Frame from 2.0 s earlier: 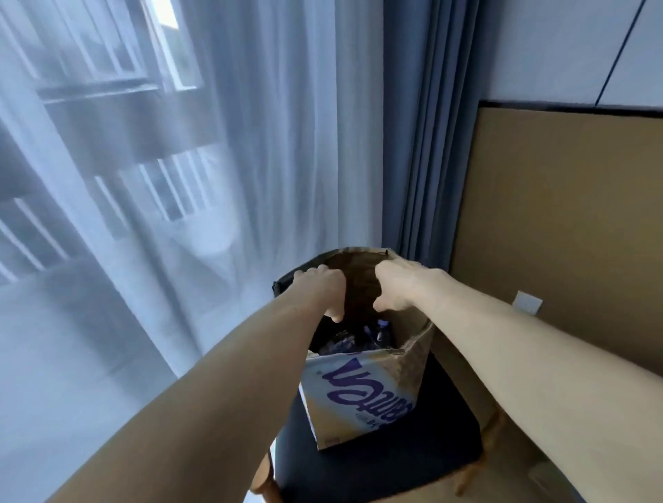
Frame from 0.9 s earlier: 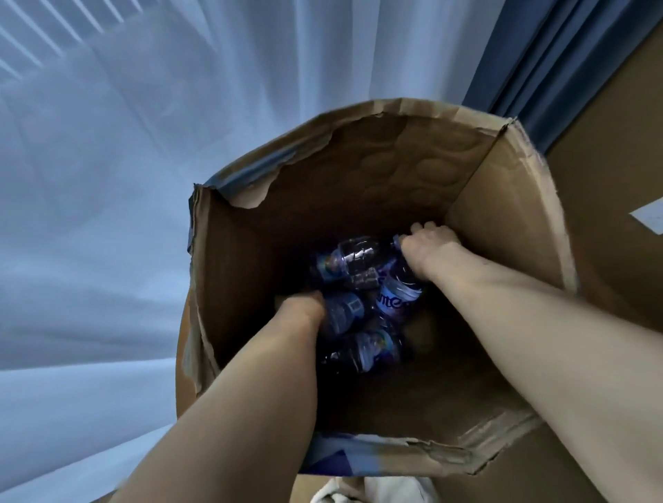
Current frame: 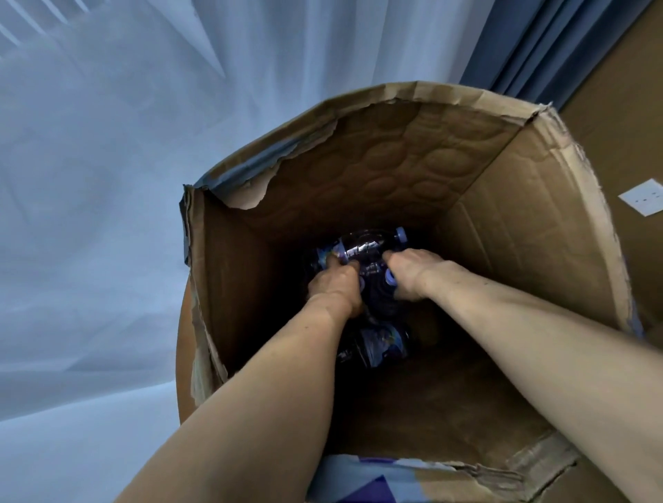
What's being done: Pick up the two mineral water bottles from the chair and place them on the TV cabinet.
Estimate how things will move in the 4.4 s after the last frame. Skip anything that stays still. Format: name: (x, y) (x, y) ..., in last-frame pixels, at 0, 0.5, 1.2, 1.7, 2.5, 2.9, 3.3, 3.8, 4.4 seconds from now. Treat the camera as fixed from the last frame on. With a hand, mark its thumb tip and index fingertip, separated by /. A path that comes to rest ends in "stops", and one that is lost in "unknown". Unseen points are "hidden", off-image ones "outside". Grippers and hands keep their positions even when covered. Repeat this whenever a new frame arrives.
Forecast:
clear water bottle with purple cap: (383, 290) (382, 293) (470, 276) hidden hidden hidden hidden hidden hidden
left hand: (361, 300)/(354, 267) (362, 295)/(360, 279) (364, 269)/(332, 220) unknown
right hand: (394, 289)/(387, 265) (391, 305)/(380, 276) (462, 276)/(434, 219) unknown

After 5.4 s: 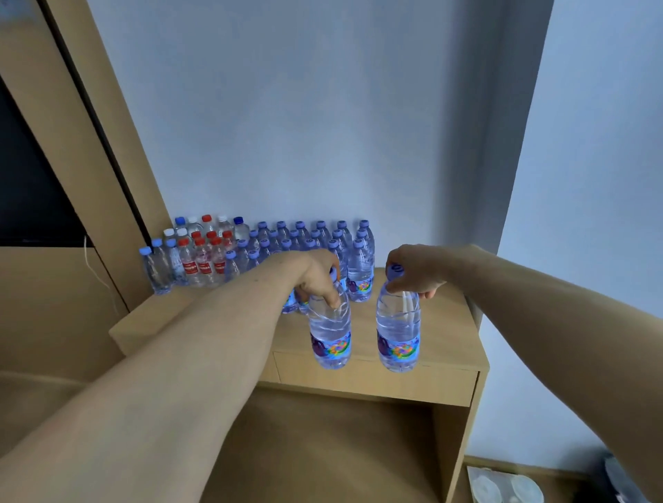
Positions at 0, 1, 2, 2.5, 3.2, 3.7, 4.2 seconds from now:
clear water bottle with purple cap: (329, 324) (327, 284) (329, 284) (330, 285) hidden hidden hidden
clear water bottle with purple cap: (398, 325) (352, 281) (349, 276) (350, 277) (358, 282) hidden hidden
left hand: (339, 307)/(334, 284) (329, 276)/(338, 266) (328, 274)/(334, 256) (327, 274)/(334, 256) (368, 236)/(374, 227) (569, 226)/(574, 210) unknown
right hand: (385, 287)/(392, 278) (350, 269)/(355, 264) (350, 265)/(355, 258) (354, 267)/(355, 255) (397, 247)/(400, 232) outside unknown

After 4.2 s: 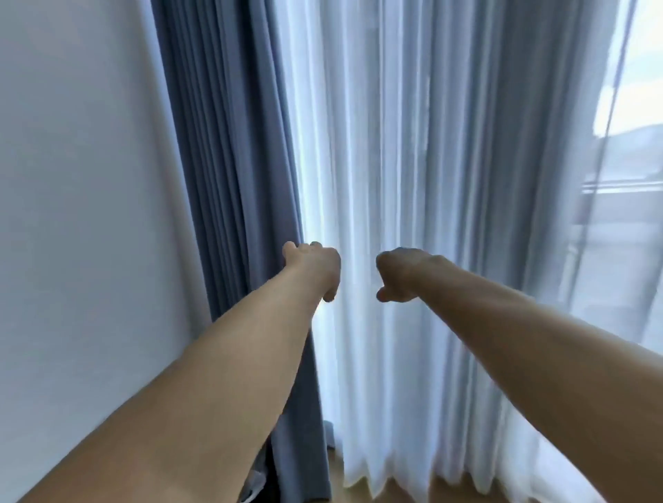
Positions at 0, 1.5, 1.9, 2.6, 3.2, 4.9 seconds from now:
left hand: (325, 291)/(323, 269) outside outside outside outside unknown

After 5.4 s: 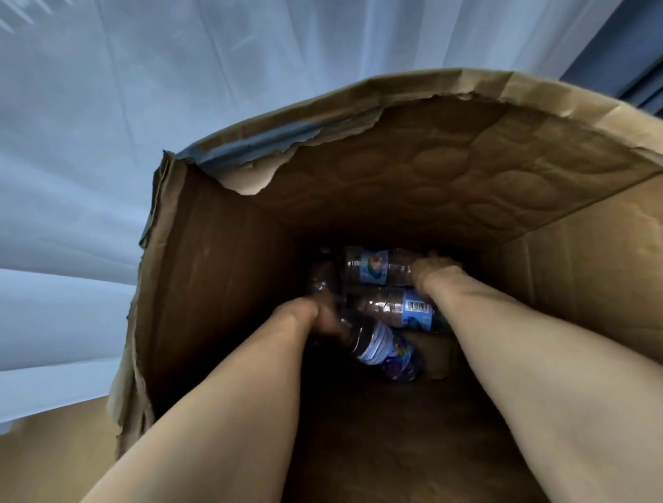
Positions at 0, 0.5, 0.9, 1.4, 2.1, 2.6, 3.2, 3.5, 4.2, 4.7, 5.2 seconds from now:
clear water bottle with purple cap: (381, 347) (380, 346) (351, 326) (312, 360) hidden hidden hidden hidden hidden hidden hidden
clear water bottle with purple cap: (401, 309) (393, 308) (385, 314) (505, 477) hidden hidden hidden hidden hidden hidden hidden
left hand: (350, 336)/(343, 311) (375, 317)/(358, 296) (351, 317)/(344, 301) (309, 296)/(299, 280) unknown
right hand: (424, 276)/(424, 256) (425, 312)/(425, 288) (384, 318)/(392, 293) (447, 373)/(474, 336) unknown

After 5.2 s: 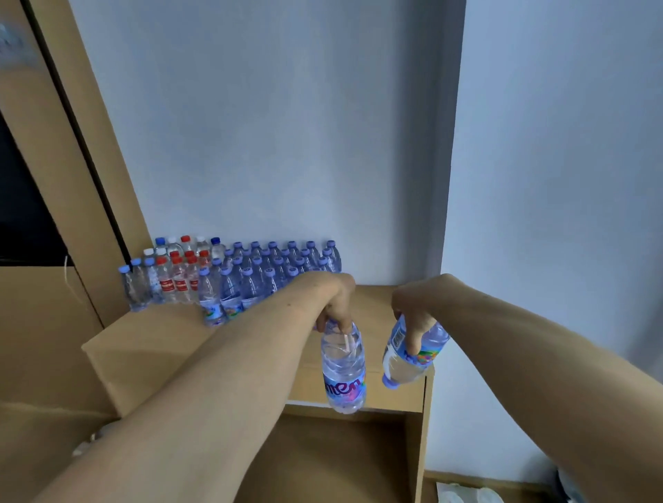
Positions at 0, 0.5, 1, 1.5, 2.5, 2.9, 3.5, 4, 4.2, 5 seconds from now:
clear water bottle with purple cap: (343, 367) (338, 296) (353, 279) (352, 284) (351, 281) (352, 280) (352, 275) (353, 273) (351, 267) (349, 261)
clear water bottle with purple cap: (413, 351) (372, 279) (376, 254) (376, 270) (352, 241) (352, 241) (347, 228) stops
left hand: (349, 334)/(335, 320) (346, 286)/(339, 279) (353, 271)/(349, 270) (355, 279)/(352, 274) (354, 276)/(353, 270) (355, 277)/(351, 270) (354, 273)/(351, 266) (344, 250)/(342, 249) (332, 261)/(333, 252) (327, 258)/(329, 256)
right hand: (412, 356)/(405, 321) (378, 302)/(382, 284) (374, 274)/(379, 265) (382, 297)/(383, 291) (352, 258)/(355, 251) (349, 250)/(348, 247) (366, 259)/(356, 262) (353, 264)/(354, 262) (350, 262)/(354, 256) (345, 259)/(352, 249)

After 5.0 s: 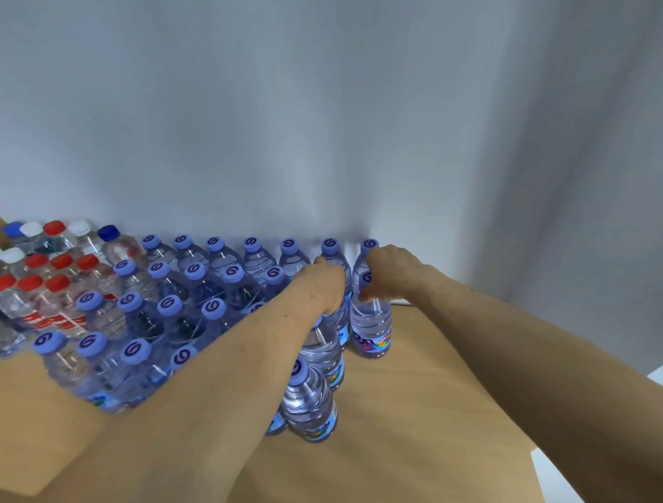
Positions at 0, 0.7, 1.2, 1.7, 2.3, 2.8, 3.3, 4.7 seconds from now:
clear water bottle with purple cap: (371, 322) (373, 324) (368, 327) (353, 350) hidden hidden hidden hidden
left hand: (322, 293)/(327, 279) (330, 286)/(334, 265) (333, 289)/(331, 271) (453, 259)/(445, 254) unknown
right hand: (361, 297)/(377, 281) (370, 290)/(359, 276) (366, 291)/(361, 276) (513, 285)/(510, 255) unknown

